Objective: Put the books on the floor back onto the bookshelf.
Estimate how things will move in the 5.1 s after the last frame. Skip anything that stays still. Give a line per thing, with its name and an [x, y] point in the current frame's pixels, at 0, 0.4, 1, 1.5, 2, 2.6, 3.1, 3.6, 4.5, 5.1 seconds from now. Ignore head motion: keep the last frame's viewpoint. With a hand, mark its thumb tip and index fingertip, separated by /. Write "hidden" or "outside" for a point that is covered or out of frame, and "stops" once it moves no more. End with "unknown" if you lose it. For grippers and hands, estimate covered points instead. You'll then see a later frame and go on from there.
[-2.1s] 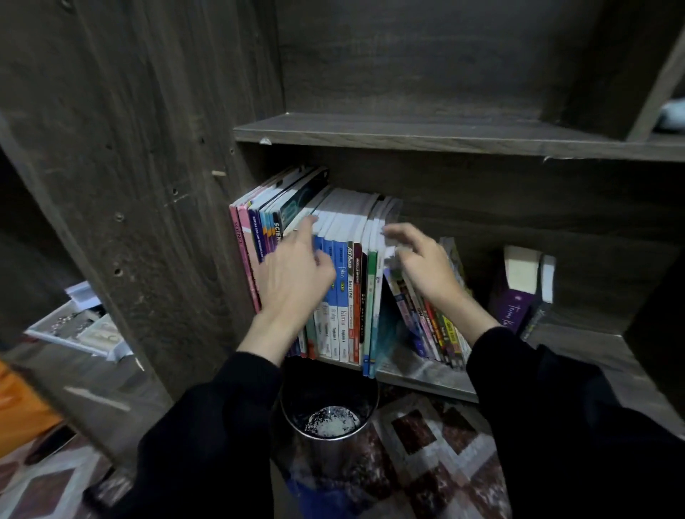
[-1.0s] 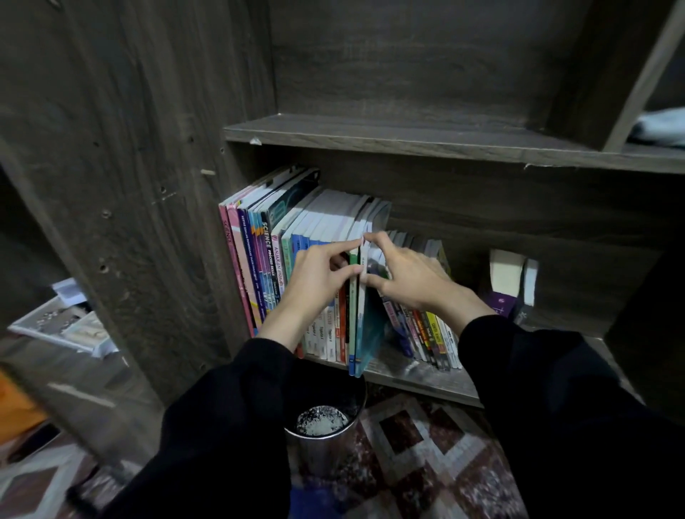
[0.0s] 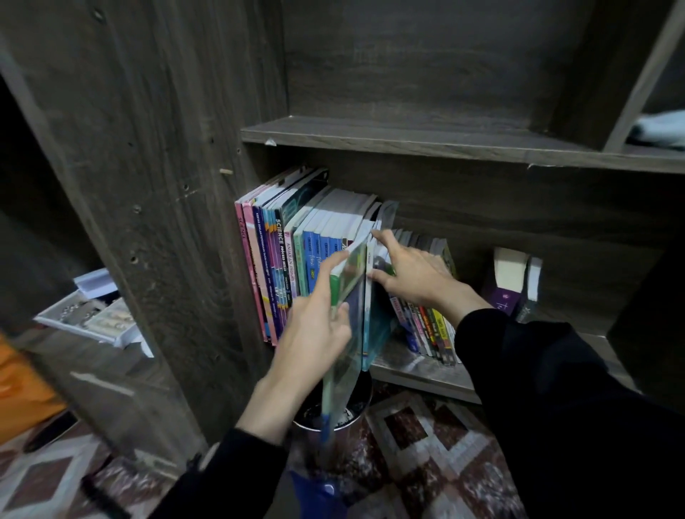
green Bahasa Melayu workbook: [347, 340] [254, 381] [221, 351] [229, 320] [265, 285] [308, 300] [302, 294] [309, 281] [313, 266] [313, 266]
bunch of small colourful paperbacks: [426, 319] [426, 319] [426, 319] [426, 319] [426, 319] [426, 319] [426, 319] [426, 319] [426, 306] [429, 305]
left hand: [345, 306]/[350, 249] [254, 314]/[269, 245] [223, 286]/[231, 225] [227, 257]/[232, 184] [247, 224]/[262, 167] [303, 275]/[299, 234] [334, 368]/[288, 333] [345, 336]/[302, 295] [381, 255]/[371, 223] [371, 286]/[368, 259]
right hand: [367, 266]/[371, 228] [364, 269]/[363, 228] [330, 263]/[313, 223] [339, 266]/[326, 222] [339, 265]/[325, 226] [334, 266]/[321, 225] [333, 267]/[320, 224] [332, 264]/[318, 222] [402, 294]/[380, 256] [398, 300]/[381, 255]

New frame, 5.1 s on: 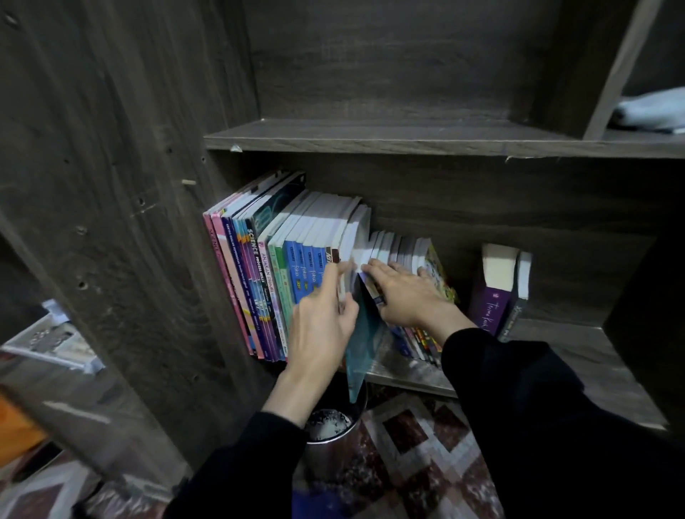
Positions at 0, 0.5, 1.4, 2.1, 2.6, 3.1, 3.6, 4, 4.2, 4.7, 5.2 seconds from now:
teal and white PBD Plus Fizik book: [360, 321] [346, 332] [212, 378] [215, 364] [257, 306] [286, 311] [287, 303] [293, 300] [293, 299] [297, 298] [293, 309]
bunch of small colourful paperbacks: [412, 310] [407, 311] [390, 290] stops
left hand: [350, 294]/[346, 266] [337, 293]/[337, 244] [189, 265]/[194, 224] [188, 258]/[193, 216] [245, 211]/[243, 169] [278, 279]/[271, 249] [293, 367]/[265, 333] [293, 335]/[289, 326] [317, 363]/[292, 340] [333, 335]/[311, 321] [268, 292]/[274, 271]
right hand: [383, 305]/[363, 259] [380, 307]/[362, 259] [291, 265]/[279, 209] [320, 270]/[303, 224] [325, 270]/[308, 224] [322, 274]/[308, 230] [318, 273]/[303, 228] [318, 273]/[303, 229] [318, 274]/[303, 228] [318, 273]/[299, 225] [284, 272]/[269, 227]

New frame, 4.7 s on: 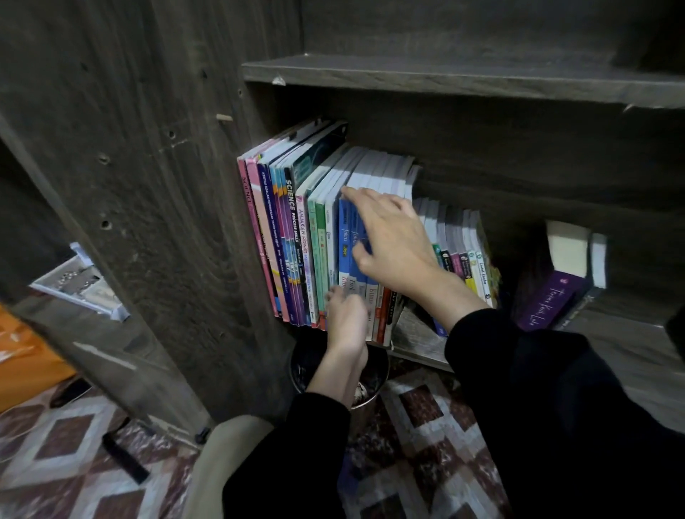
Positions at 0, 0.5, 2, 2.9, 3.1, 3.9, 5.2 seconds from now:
teal Strategi Pendidikan Islam book: hidden hidden [285, 263] [340, 347] [378, 326] [407, 301] [402, 266]
bunch of small colourful paperbacks: [457, 262] [457, 262] [457, 262] [454, 274] [458, 269] [471, 269] [472, 274]
left hand: [370, 306]/[343, 288] [304, 253]/[311, 230] [294, 270]/[277, 219] [329, 281]/[372, 190] [364, 279]/[399, 181] [393, 236]/[418, 152] [404, 293]/[380, 310]
right hand: [361, 237]/[344, 180] [323, 232]/[310, 179] [339, 241]/[320, 187] [415, 250]/[406, 224] [400, 264]/[400, 223] [421, 252]/[427, 244] [423, 252]/[432, 244]

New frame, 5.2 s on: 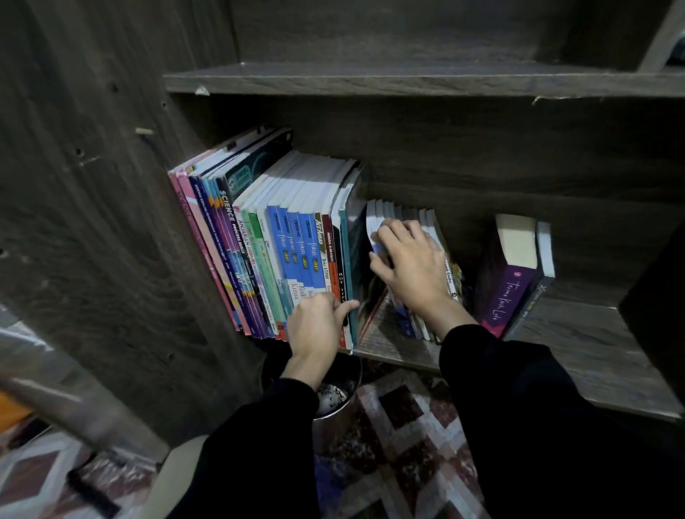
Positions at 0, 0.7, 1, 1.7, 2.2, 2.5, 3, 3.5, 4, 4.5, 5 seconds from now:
black Hot Tips book: [341, 280] [341, 280] [341, 280] [338, 265] [334, 277] [340, 298] [332, 378] [381, 306] [372, 287] [356, 274] [354, 271]
bunch of small colourful paperbacks: [412, 273] [404, 269] [404, 271] [402, 271] [403, 271] [403, 273] [409, 272] [434, 276] [425, 272] [411, 273] [408, 279]
thick purple book and thin grey book: [514, 278] [514, 278] [514, 278] [514, 278] [514, 278] [514, 278] [514, 278] [514, 278] [514, 278] [514, 278] [523, 266]
left hand: [359, 297]/[337, 315] [353, 317]/[332, 337] [355, 249]/[328, 198] [341, 248]/[328, 204] [358, 271]/[333, 243] [340, 256]/[330, 205] [324, 263]/[346, 204] [357, 207]/[372, 175] [374, 239]/[359, 187] [363, 314]/[345, 330] [440, 282]/[358, 260]
right hand: [374, 254]/[382, 245] [359, 259]/[367, 244] [360, 260]/[366, 246] [360, 261]/[367, 246] [360, 260]/[364, 244] [360, 258]/[364, 241] [372, 252]/[378, 236] [410, 246]/[416, 230] [396, 247]/[400, 233] [376, 249]/[380, 235] [513, 240]/[552, 216]

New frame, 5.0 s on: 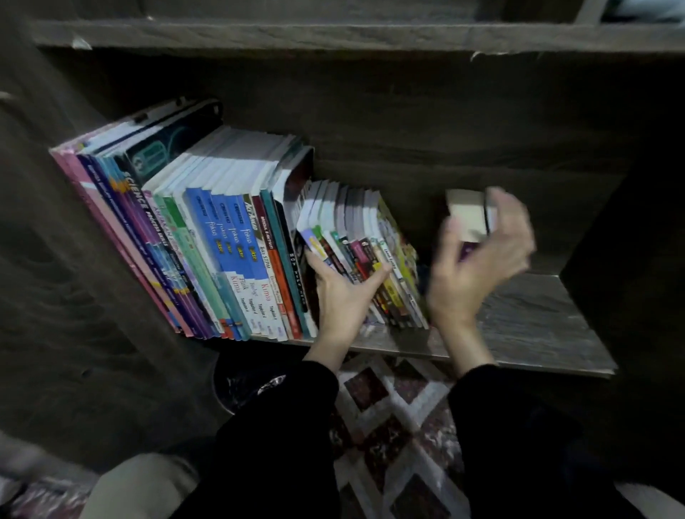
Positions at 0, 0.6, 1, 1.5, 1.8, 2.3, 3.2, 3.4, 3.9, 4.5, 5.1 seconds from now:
bunch of small colourful paperbacks: [359, 262] [365, 234] [339, 241] [337, 243] [337, 248] [341, 255] stops
thick purple book and thin grey book: [471, 241] [408, 263] [392, 255] [385, 252] [387, 253] [386, 252] [384, 254] [384, 252] [385, 250] [385, 251] [388, 243]
left hand: [390, 263]/[305, 245] [392, 251]/[317, 207] [368, 259]/[318, 224] [376, 305]/[318, 264] [328, 279]/[308, 217] [287, 225]/[283, 221] [349, 263]/[336, 173] [358, 272]/[354, 180] [358, 270]/[351, 181] [337, 272]/[359, 186] [334, 255]/[363, 183]
right hand: [459, 214]/[496, 187] [418, 253]/[385, 266] [416, 240]/[399, 242] [410, 222]/[410, 211] [400, 227]/[408, 207] [379, 239]/[404, 204] [348, 290]/[411, 206] [353, 286]/[410, 202] [362, 307]/[414, 246] [341, 311]/[410, 262] [352, 263]/[416, 219]

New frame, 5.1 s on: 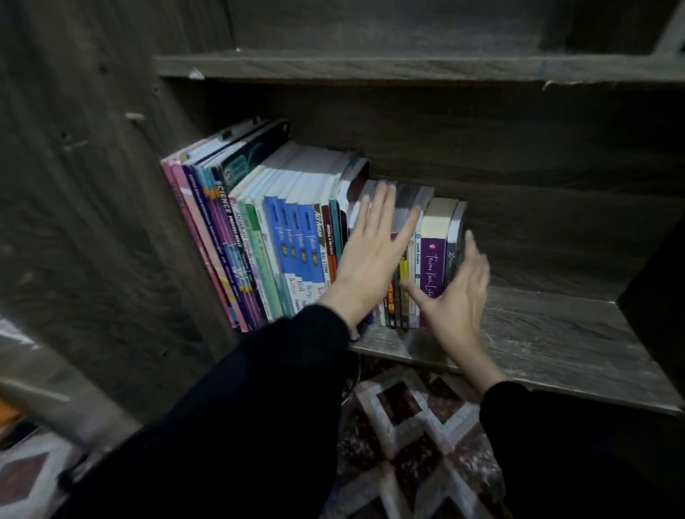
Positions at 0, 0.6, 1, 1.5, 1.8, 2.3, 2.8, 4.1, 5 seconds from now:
left hand: [387, 264]/[421, 198] [328, 312]/[278, 230] [320, 310]/[276, 232] [314, 308]/[257, 234] [295, 314]/[244, 234] [288, 312]/[244, 277] [264, 312]/[227, 277] [252, 239]/[191, 187] [274, 229]/[271, 164]
right hand: [403, 274]/[469, 235] [324, 326]/[354, 289] [328, 329]/[348, 296] [329, 327]/[351, 298] [330, 326]/[350, 300] [264, 286]/[255, 233] [254, 287]/[246, 237] [275, 296]/[258, 265] [318, 236]/[329, 166]

